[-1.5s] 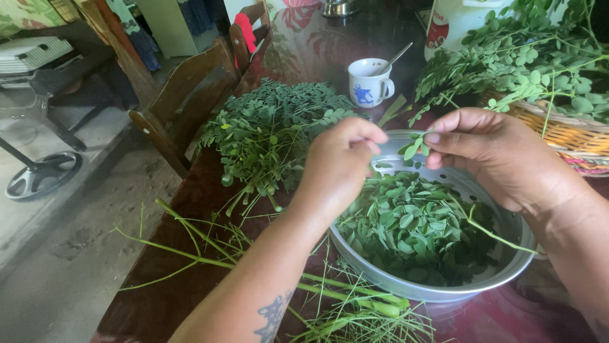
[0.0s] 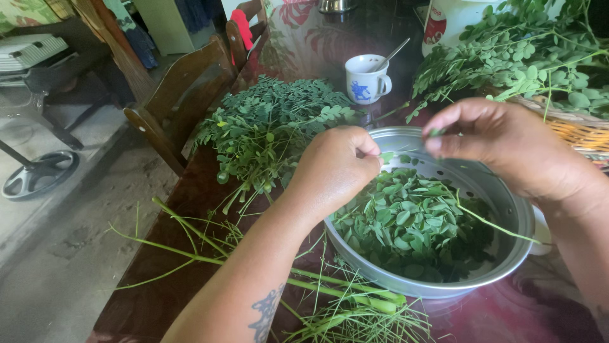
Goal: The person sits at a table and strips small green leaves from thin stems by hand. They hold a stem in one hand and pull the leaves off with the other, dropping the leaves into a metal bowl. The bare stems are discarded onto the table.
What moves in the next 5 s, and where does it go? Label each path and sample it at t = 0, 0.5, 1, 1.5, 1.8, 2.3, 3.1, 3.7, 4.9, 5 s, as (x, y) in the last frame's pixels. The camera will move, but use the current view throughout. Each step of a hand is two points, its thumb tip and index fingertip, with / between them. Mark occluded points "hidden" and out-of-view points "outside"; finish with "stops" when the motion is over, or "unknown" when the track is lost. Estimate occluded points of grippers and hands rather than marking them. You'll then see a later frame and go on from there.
long branched green stem: (487, 223) (487, 221) (529, 187) (491, 203) (477, 208) (483, 209) (503, 212) (532, 181) (494, 209) (501, 210)
small leafy sprig: (398, 155) (398, 162) (400, 158) (402, 153) (404, 143) (413, 141) (361, 164) (377, 189) (396, 138) (394, 134)
left hand: (377, 163)/(375, 159) (390, 167)/(383, 163) (396, 150)/(391, 161) (396, 163)/(396, 149) (387, 153)/(394, 140) (400, 150)/(400, 145) (373, 139)/(376, 138) (366, 108)/(390, 129) (381, 140)/(377, 141) (374, 137)/(370, 139)
right hand: (435, 147)/(427, 139) (416, 160)/(412, 156) (395, 251)/(373, 216) (422, 157)/(413, 143) (434, 122)/(430, 94) (436, 125)/(426, 128) (471, 114)/(463, 114) (394, 197)/(371, 175) (435, 142)/(427, 141) (441, 137)/(432, 137)

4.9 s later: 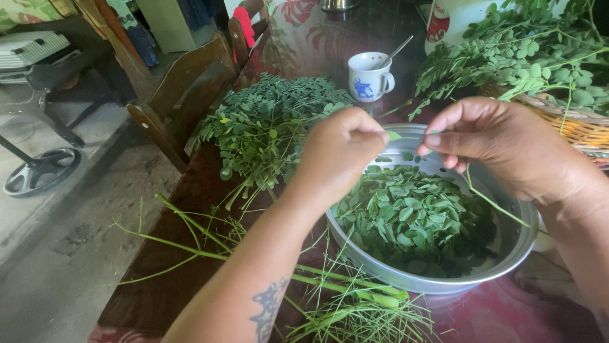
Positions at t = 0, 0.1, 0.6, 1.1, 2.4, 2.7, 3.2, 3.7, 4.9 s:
long branched green stem: (497, 207) (504, 208) (501, 211) (504, 210) (501, 216) (494, 214) (514, 196) (594, 224) (556, 128)
small leafy sprig: (400, 136) (397, 132) (392, 139) (400, 147) (422, 153) hidden hidden hidden hidden
left hand: (385, 137)/(380, 139) (377, 135)/(373, 137) (380, 139)/(378, 138) (386, 139)/(385, 135) (415, 165)/(412, 149) (407, 158)/(400, 161) (339, 237)/(337, 237) (309, 246)/(310, 237) (270, 252)/(268, 245)
right hand: (438, 140)/(430, 140) (444, 135)/(435, 135) (425, 164)/(412, 152) (418, 175)/(407, 170) (432, 138)/(414, 130) (424, 136)/(407, 130) (432, 116)/(422, 111) (497, 123)/(483, 103) (559, 123)/(546, 115)

